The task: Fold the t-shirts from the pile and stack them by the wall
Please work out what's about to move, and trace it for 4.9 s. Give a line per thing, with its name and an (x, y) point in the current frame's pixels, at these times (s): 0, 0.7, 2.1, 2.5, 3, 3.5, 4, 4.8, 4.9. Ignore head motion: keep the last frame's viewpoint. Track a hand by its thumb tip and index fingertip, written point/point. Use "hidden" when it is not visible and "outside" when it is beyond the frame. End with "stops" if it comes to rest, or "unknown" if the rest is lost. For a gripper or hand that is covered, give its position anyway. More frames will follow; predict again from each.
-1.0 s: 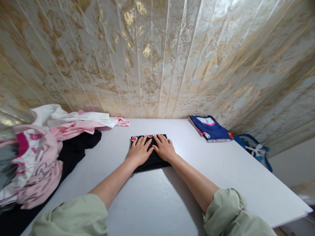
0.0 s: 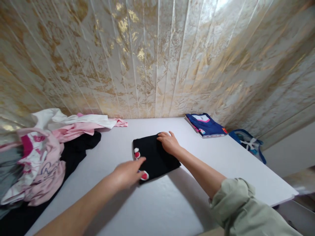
black t-shirt with colorful patches: (155, 157) (160, 162) (159, 163) (166, 162) (183, 155) (215, 116) (207, 119) (206, 122) (205, 122)
left hand: (141, 171)/(144, 159) (149, 158)/(146, 149) (149, 152)/(144, 157) (158, 156)/(153, 155) (180, 147)/(180, 147) (157, 146)/(158, 148) stops
right hand: (163, 141)/(156, 140) (175, 152)/(175, 139) (175, 153)/(175, 154) (181, 154)/(180, 142) (179, 152)/(182, 150) (214, 113)/(216, 113) (206, 114)/(207, 113) (211, 113)/(209, 114) (214, 117)/(212, 113)

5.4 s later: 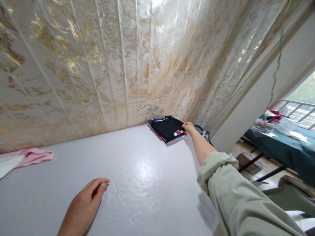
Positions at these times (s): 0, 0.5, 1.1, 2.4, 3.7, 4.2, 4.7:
black t-shirt with colorful patches: (168, 128) (166, 129) (167, 128) (168, 128) (158, 143) stops
left hand: (107, 185)/(109, 183) (107, 185)/(109, 183) (106, 184)/(109, 183) (106, 185)/(109, 184) (100, 192)/(109, 188) (81, 229)/(94, 219) unknown
right hand: (182, 127)/(183, 127) (174, 123)/(175, 120) (159, 129)/(162, 124) (162, 128)/(165, 125) (127, 173)/(124, 163) (128, 172)/(126, 164) (129, 172)/(127, 164)

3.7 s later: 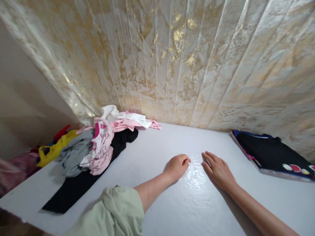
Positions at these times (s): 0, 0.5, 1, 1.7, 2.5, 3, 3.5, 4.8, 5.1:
white t-shirt with pink cartoon print: (96, 142) (96, 142) (96, 142) (91, 127) (130, 153) (126, 160) (169, 145) (171, 153) (173, 153)
light pink shirt with lettering: (102, 158) (102, 158) (102, 158) (102, 158) (102, 158) (102, 158) (102, 158) (120, 133) (116, 132)
left hand: (187, 162)/(192, 163) (179, 173)/(184, 174) (114, 161)/(112, 164) (84, 109)/(85, 116) (112, 163)/(116, 153) (108, 159)/(103, 142) (108, 155)/(109, 144) (120, 133)/(116, 123) (158, 161)/(162, 155)
right hand: (203, 163)/(201, 154) (205, 163)/(202, 156) (206, 163)/(203, 157) (206, 163)/(204, 157) (166, 156)/(165, 148) (142, 154)/(146, 158) (214, 131)/(210, 130) (206, 178)/(200, 171) (212, 181)/(200, 170)

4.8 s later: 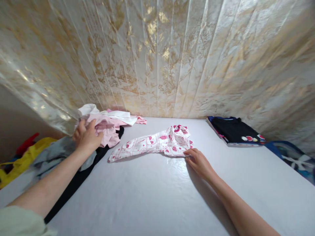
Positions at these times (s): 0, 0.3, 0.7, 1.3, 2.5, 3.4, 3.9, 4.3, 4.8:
white t-shirt with pink cartoon print: (157, 144) (159, 143) (157, 145) (152, 147) (160, 165) (166, 146) (163, 152) (169, 166) (169, 161)
left hand: (103, 132)/(98, 122) (146, 152)/(149, 146) (144, 152)/(145, 152) (133, 142)/(131, 142) (147, 145)/(140, 141) (136, 108)/(125, 103) (135, 156)/(137, 156) unknown
right hand: (189, 159)/(184, 155) (193, 160)/(184, 154) (194, 156)/(191, 156) (159, 106)/(157, 93) (204, 143)/(208, 139) (212, 113)/(213, 106) (205, 171)/(195, 165) (221, 181)/(216, 184) (169, 135)/(170, 129)

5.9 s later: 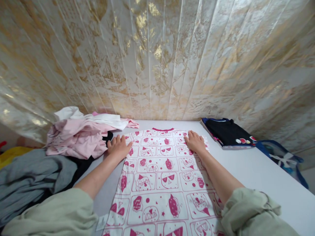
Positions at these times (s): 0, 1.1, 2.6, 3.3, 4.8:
left hand: (131, 141)/(123, 136) (156, 135)/(155, 128) (160, 161)/(156, 148) (157, 207)/(157, 181) unknown
right hand: (186, 137)/(189, 132) (175, 135)/(177, 129) (164, 171)/(165, 155) (174, 206)/(172, 181) (198, 198)/(196, 179)

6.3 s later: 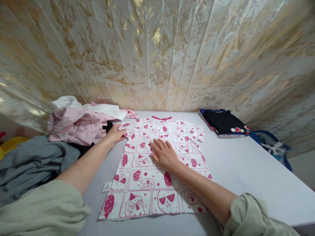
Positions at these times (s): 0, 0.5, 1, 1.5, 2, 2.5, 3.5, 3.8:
white t-shirt with pink cartoon print: (158, 156) (159, 156) (164, 169) (142, 173) (143, 172) (171, 166) (171, 174) (160, 162)
left hand: (126, 129)/(122, 125) (152, 176)/(156, 164) (146, 208)/(148, 185) (96, 215)/(100, 190) (107, 213)/(111, 187) (179, 204)/(179, 181) (157, 150)/(153, 141) (147, 133)/(145, 127)
right hand: (151, 154)/(151, 143) (155, 161)/(152, 150) (154, 213)/(147, 186) outside/(93, 205) outside/(104, 203) (185, 210)/(182, 180) (197, 155)/(196, 145) (183, 140)/(184, 132)

